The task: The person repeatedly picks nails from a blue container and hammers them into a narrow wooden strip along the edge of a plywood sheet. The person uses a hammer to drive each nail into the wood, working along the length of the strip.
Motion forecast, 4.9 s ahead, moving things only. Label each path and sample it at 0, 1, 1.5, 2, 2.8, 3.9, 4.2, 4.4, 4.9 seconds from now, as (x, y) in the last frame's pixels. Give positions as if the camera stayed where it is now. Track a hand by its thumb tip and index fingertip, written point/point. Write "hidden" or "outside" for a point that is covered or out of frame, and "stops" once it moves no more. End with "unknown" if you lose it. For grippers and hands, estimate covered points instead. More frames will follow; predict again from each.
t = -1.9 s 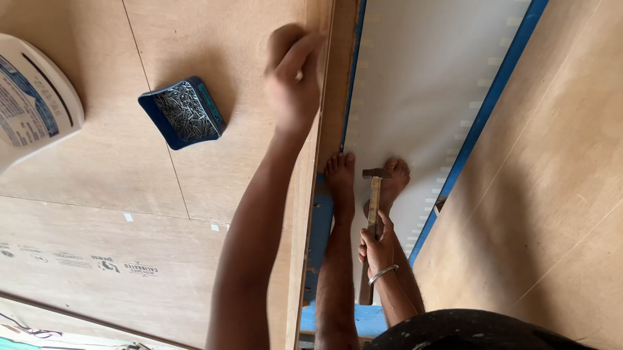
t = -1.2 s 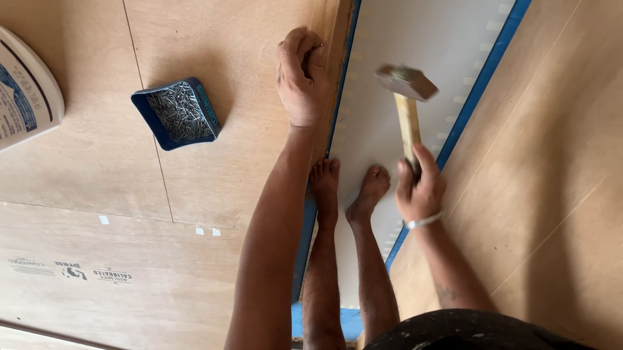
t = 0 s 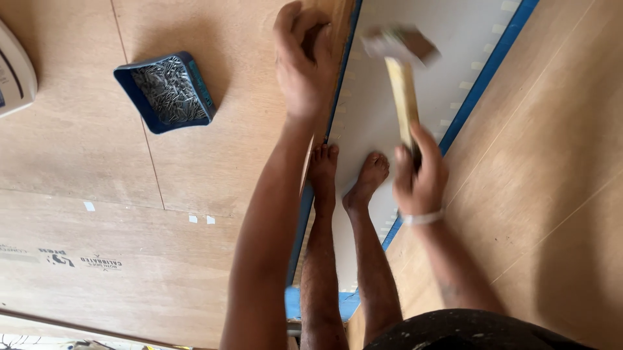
wooden-handled hammer: (404, 99) (374, 187) (369, 185) (390, 122) (365, 64) (364, 68) (376, 66) (388, 184) (356, 214)
left hand: (320, 33)/(297, 11) (312, 109)/(314, 98) (314, 107)/(315, 97) (314, 107)/(314, 99) (322, 110)/(319, 117) (323, 110)/(318, 117) (321, 111)/(317, 117) (322, 104)/(319, 107) (321, 103)/(317, 62)
right hand: (402, 147)/(416, 125) (363, 214)/(376, 198) (359, 211)/(372, 193) (381, 160)/(399, 140) (379, 111)/(384, 84) (383, 116)/(380, 82) (384, 122)/(389, 90) (375, 218)/(394, 200) (347, 231)/(358, 212)

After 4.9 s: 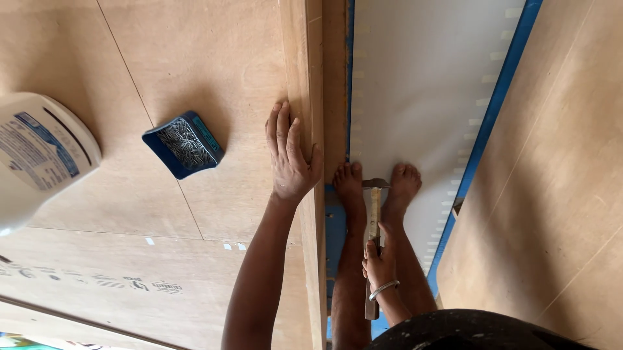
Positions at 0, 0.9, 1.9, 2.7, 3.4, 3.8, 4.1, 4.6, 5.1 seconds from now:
wooden-handled hammer: (374, 226) (381, 220) (382, 214) (384, 215) (386, 215) (399, 196) (408, 167) (367, 167) (357, 155)
blue nail container: (183, 145) (183, 145) (187, 155) (198, 167) stops
small steel nail: hidden hidden hidden (187, 181) (322, 136) (319, 136) (317, 135) stops
left hand: (311, 141)/(295, 116) outside (192, 166)/(189, 169) (192, 172)/(188, 177) (318, 140)/(319, 136) (320, 135)/(318, 131) (317, 136)/(313, 133) (312, 133)/(302, 134) (310, 139)/(293, 138)
right hand: (366, 242)/(376, 224) (371, 237)/(385, 219) (372, 229)/(386, 214) (375, 232)/(388, 211) (377, 230)/(388, 210) (387, 223)/(404, 202) (413, 196)/(421, 180) (381, 191)/(378, 182) (378, 184)/(373, 170)

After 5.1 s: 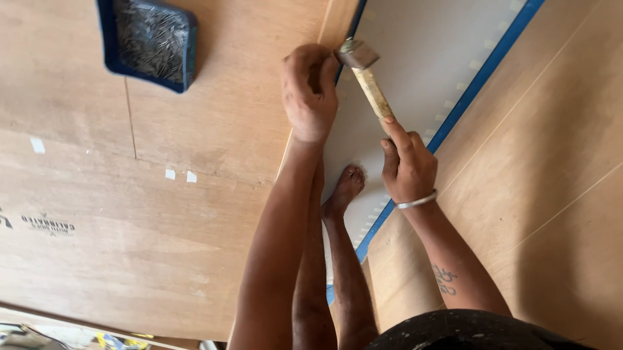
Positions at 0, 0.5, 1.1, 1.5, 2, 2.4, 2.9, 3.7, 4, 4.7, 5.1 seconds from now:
wooden-handled hammer: (375, 97) (402, 144) (376, 111) (372, 108) (376, 130) (378, 105) (386, 155) (354, 242) (348, 234) (353, 199) (348, 215)
blue nail container: (148, 41) (148, 41) (148, 41) (148, 41) (148, 41) (148, 41) (148, 41) (148, 41) (147, 36) (199, 160) (188, 150)
left hand: (325, 60)/(310, 47) (319, 146)/(304, 113) (317, 147)/(307, 114) (315, 148)/(305, 115) (314, 147)/(305, 115) (313, 146)/(304, 114) (319, 149)/(306, 116) (241, 70)/(217, 51) (178, 91)/(173, 81) (201, 175)/(197, 174) (180, 175)/(184, 176)
right hand: (384, 140)/(393, 118) (393, 180)/(409, 162) (397, 152)/(400, 131) (386, 149)/(390, 131) (393, 154)/(398, 137) (393, 145)/(396, 126) (381, 195)/(394, 178) (343, 256)/(358, 238) (339, 251)/(352, 236) (328, 190)/(325, 201) (335, 237)/(349, 219)

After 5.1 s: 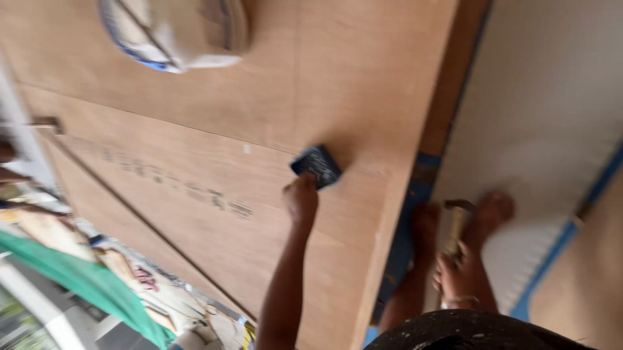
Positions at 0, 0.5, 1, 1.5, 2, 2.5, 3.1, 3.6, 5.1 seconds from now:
wooden-handled hammer: (454, 235) (445, 239) (448, 243) (463, 228) (485, 159) (458, 137) (492, 161) (487, 190) (451, 121)
blue nail container: (316, 167) (316, 149) stops
small steel nail: hidden (338, 189) (412, 138) (420, 120) (428, 102) (427, 103) hidden hidden hidden
left hand: (311, 177)/(312, 179) (334, 188)/(338, 191) (404, 137)/(406, 134) (425, 99)/(426, 94) (426, 104)/(422, 95) (422, 106)/(414, 98) (426, 130)/(409, 114) (429, 130)/(416, 115) (417, 137)/(402, 121)
right hand: (438, 254)/(455, 241) (433, 251)/(451, 237) (434, 254)/(453, 239) (448, 244)/(468, 231) (476, 191)/(493, 175) (464, 168)/(468, 151) (479, 194)/(494, 178) (474, 213)/(490, 202) (471, 153)/(468, 135)

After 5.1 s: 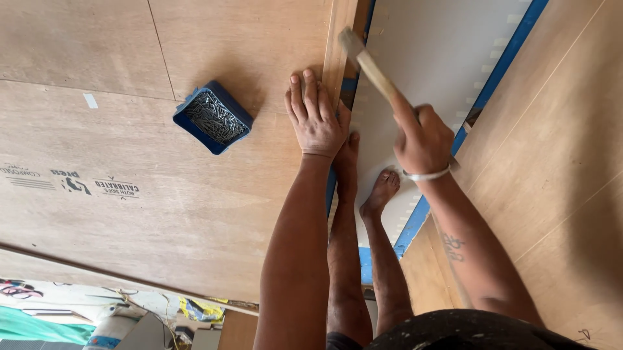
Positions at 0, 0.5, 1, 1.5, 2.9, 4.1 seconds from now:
wooden-handled hammer: (380, 80) (381, 111) (377, 72) (385, 198) (379, 225) (385, 221)
small steel nail: hidden hidden hidden hidden (180, 130) (345, 8)
left hand: (338, 99)/(318, 81) (338, 97)/(325, 74) (335, 98)/(330, 68) (335, 88)/(323, 61) (181, 115)/(182, 116) (340, 16)/(346, 12)
right hand: (404, 119)/(401, 99) (401, 121)/(398, 105) (397, 123)/(400, 98) (379, 223)/(393, 208) (370, 236)/(382, 222) (375, 230)/(386, 216)

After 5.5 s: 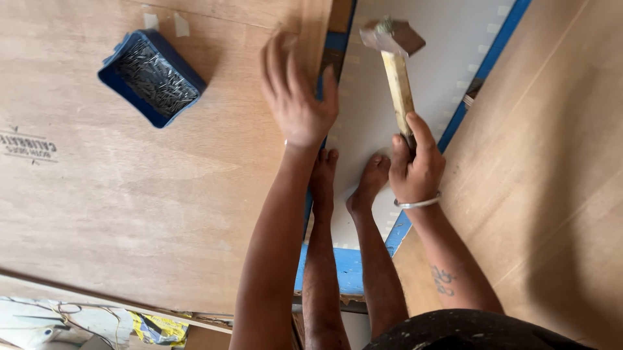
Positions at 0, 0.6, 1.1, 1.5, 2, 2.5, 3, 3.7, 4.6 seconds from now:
wooden-handled hammer: (400, 92) (397, 111) (381, 91) (387, 105) (360, 68) (364, 90) (385, 127) (335, 203) (336, 197)
blue nail container: (152, 78) (152, 78) (152, 78) (152, 78) (152, 78) (152, 78) (152, 78) (139, 61) (168, 120)
left hand: (320, 61)/(291, 40) (322, 70)/(301, 47) (322, 71)/(300, 51) (321, 71)/(299, 49) (322, 68)/(291, 52) (316, 77)/(290, 52) (318, 68)/(286, 49) (147, 78)/(138, 70) (154, 137)/(156, 129)
right hand: (395, 135)/(411, 114) (394, 151)/(409, 130) (394, 116)/(401, 96) (393, 112)/(401, 92) (392, 110)/(388, 87) (395, 105)/(387, 88) (385, 167)/(395, 145) (326, 220)/(342, 203) (326, 210)/(342, 194)

